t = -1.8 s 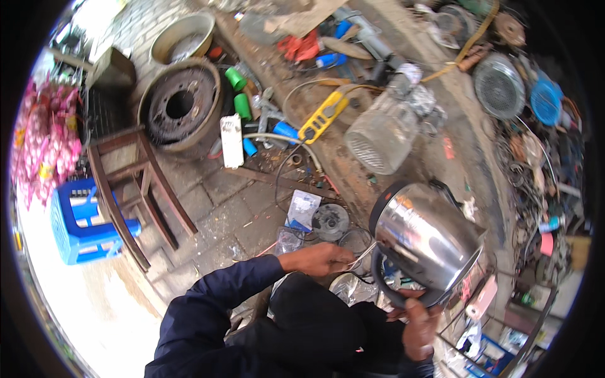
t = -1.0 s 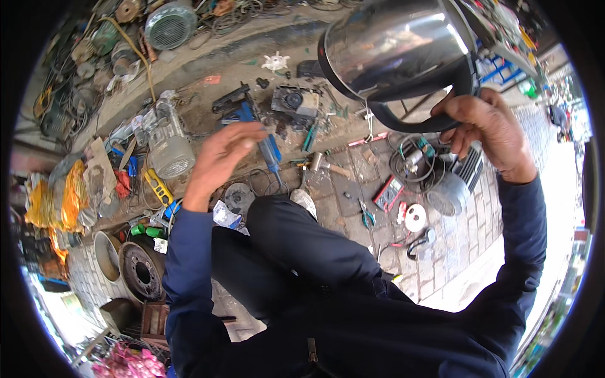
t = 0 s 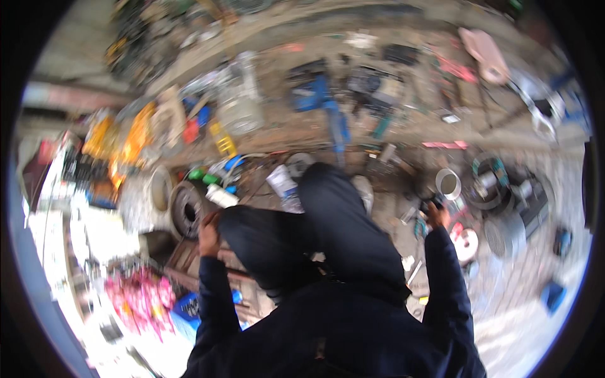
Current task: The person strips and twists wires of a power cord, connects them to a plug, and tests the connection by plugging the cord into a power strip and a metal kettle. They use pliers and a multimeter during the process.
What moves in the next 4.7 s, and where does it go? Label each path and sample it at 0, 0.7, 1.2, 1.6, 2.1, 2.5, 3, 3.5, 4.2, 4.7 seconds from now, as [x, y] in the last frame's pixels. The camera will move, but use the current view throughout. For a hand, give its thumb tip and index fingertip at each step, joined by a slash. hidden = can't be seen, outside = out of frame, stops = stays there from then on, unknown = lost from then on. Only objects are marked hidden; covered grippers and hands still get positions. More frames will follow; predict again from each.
left hand: [218, 217]/[222, 212] [224, 187]/[228, 184] [232, 157]/[237, 155] [224, 159]/[230, 154] [213, 150]/[223, 150] [211, 154]/[221, 153] [211, 153]/[220, 152] [212, 150]/[220, 150] [218, 147]/[223, 145] [223, 135]/[234, 137]
right hand: [430, 202]/[432, 210] [347, 122]/[347, 121] [230, 157]/[235, 142] [230, 157]/[235, 147] [218, 162]/[222, 149] [216, 163]/[220, 151] [216, 165]/[221, 151] [213, 161]/[220, 147] [221, 159]/[225, 152] [226, 151]/[234, 143]

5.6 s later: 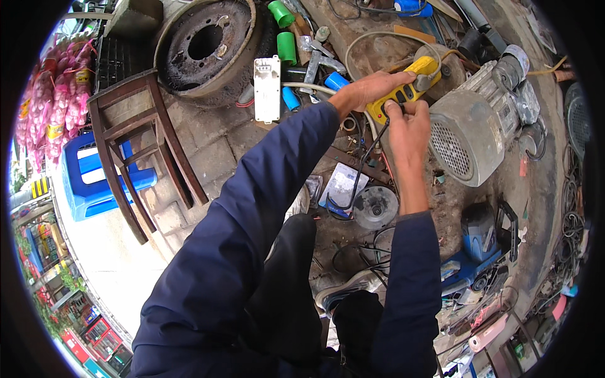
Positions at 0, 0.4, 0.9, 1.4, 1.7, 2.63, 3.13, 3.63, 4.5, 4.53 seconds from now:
yellow power strip: [404, 90] [405, 91] [400, 86] [405, 88] [406, 85] [397, 84] [404, 77] [410, 92] stops
black power cord with plug: [388, 121] [388, 118] [388, 115] [394, 118] [391, 119] [401, 129] [422, 145] [504, 270] [480, 344] [480, 343]
left hand: [413, 76]/[411, 94] [417, 78]/[412, 95] [414, 75]/[410, 88] [413, 76]/[409, 93] [415, 78]/[407, 95] [406, 73]/[397, 86] [405, 92]/[385, 86] [478, 246]/[487, 225] [467, 354]/[495, 344] [468, 351]/[495, 341]
right hand: [390, 102]/[403, 109] [391, 102]/[401, 110] [390, 100]/[401, 108] [394, 106]/[407, 113] [389, 110]/[405, 114] [389, 130]/[404, 119] [421, 158]/[426, 132] [501, 291]/[512, 258] [469, 346]/[480, 340] [469, 345]/[480, 340]

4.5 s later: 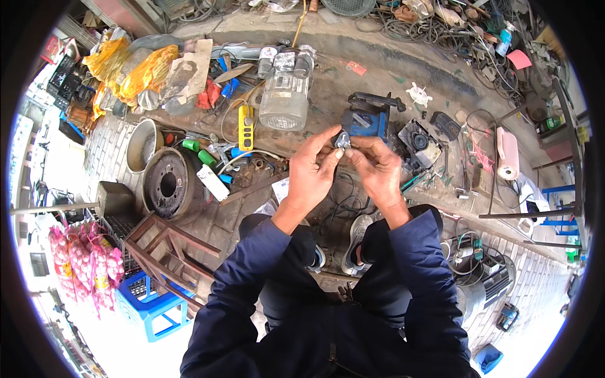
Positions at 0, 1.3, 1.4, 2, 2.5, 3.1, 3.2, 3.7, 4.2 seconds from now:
black power cord with plug: [341, 141] [339, 136] [338, 136] [340, 134] [337, 133] [331, 135] [329, 134] [328, 140] [334, 142]
left hand: [339, 150]/[337, 128] [335, 139]/[339, 131] [333, 138]/[339, 132] [333, 136]/[339, 132] [333, 138]/[339, 125] [329, 139]/[336, 126] [327, 141]/[334, 127] [329, 142]/[332, 135] [335, 147]/[337, 136]
right hand: [349, 150]/[350, 141] [351, 142]/[348, 140] [350, 142]/[348, 140] [351, 140]/[349, 137] [350, 141]/[347, 138] [427, 299]/[424, 299] [410, 314]/[408, 314] [377, 301]/[373, 302] [380, 305]/[377, 306]

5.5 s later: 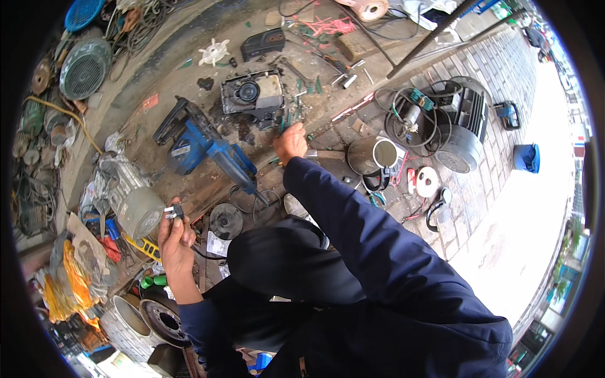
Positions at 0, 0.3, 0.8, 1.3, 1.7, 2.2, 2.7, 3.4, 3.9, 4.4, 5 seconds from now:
black power cord with plug: [175, 212] [176, 204] [186, 212] [179, 214] [182, 224] [186, 236] [176, 233] [176, 232] [178, 231] [176, 230] [186, 227]
teal utility knife: [286, 119] [291, 122] [286, 150] [253, 179] [227, 203] [198, 233] [195, 236] [199, 236] [201, 234] [199, 232] [193, 239]
left hand: [176, 218]/[172, 200] [178, 210]/[174, 193] [188, 219]/[185, 201] [184, 217]/[188, 202] [176, 210]/[181, 201] [183, 221]/[183, 220] [183, 227]/[183, 225] [188, 231]/[188, 228] [190, 229]/[189, 227] [188, 225]/[187, 223] [203, 221]/[198, 220]
right hand: [276, 135]/[295, 129] [282, 141]/[297, 135] [275, 167]/[285, 160] [193, 219]/[198, 201] [196, 228]/[197, 221] [378, 150]/[379, 152] [363, 161]/[362, 159] [361, 154]/[362, 154] [363, 156]/[364, 156] [365, 157]/[366, 158] [382, 130]/[383, 128]

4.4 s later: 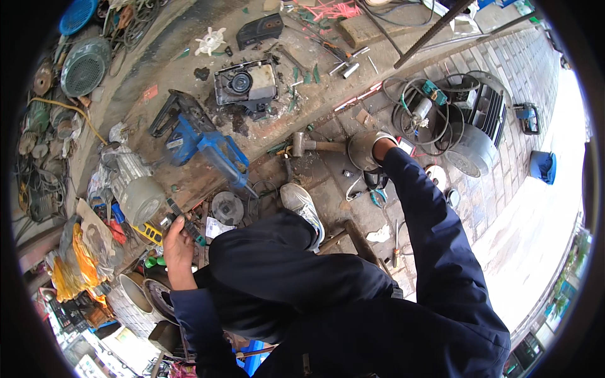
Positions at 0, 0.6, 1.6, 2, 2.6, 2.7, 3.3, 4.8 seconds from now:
black power cord with plug: [168, 221] [174, 220] [144, 228] [165, 214] [182, 218] [182, 219] [198, 247] [208, 251]
teal utility knife: [188, 224] [189, 220] [154, 188] [185, 210] [176, 200] [176, 198] [213, 241] [219, 252]
left hand: [179, 217]/[180, 214] [189, 216]/[186, 214] [143, 236]/[142, 218] [168, 222]/[168, 206] [193, 223]/[184, 213] [188, 227]/[179, 215] [194, 258]/[202, 242] [208, 257]/[207, 250]
right hand: [370, 150]/[372, 150] [386, 124]/[387, 122] [150, 198]/[160, 188] [182, 217]/[178, 202] [181, 220]/[180, 207] [180, 219]/[182, 207] [197, 244]/[205, 243] [219, 258]/[231, 249]

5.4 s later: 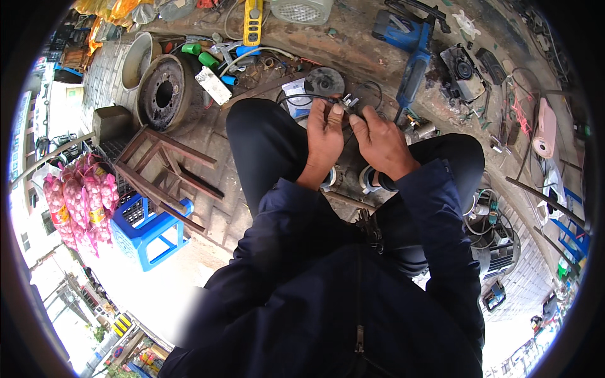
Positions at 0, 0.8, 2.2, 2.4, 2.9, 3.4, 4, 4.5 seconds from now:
black power cord with plug: [347, 103] [343, 99] [340, 100] [339, 98] [336, 96] [334, 98] [332, 100] [337, 96]
teal utility knife: [355, 113] [350, 111] [349, 110] [348, 108] [348, 109] [351, 104] [348, 105] [370, 121]
left hand: [340, 105]/[343, 98] [337, 104]/[335, 95] [335, 103]/[333, 94] [335, 102]/[332, 93] [331, 101]/[330, 93] [334, 102]/[334, 95] [333, 103]/[334, 97] [330, 100]/[332, 92]
right hand: [355, 120]/[366, 122] [353, 117]/[360, 120] [349, 117]/[363, 117] [349, 116]/[363, 112] [353, 114]/[356, 124] [356, 108]/[359, 110] [352, 112]/[356, 114] [366, 99]/[358, 115]

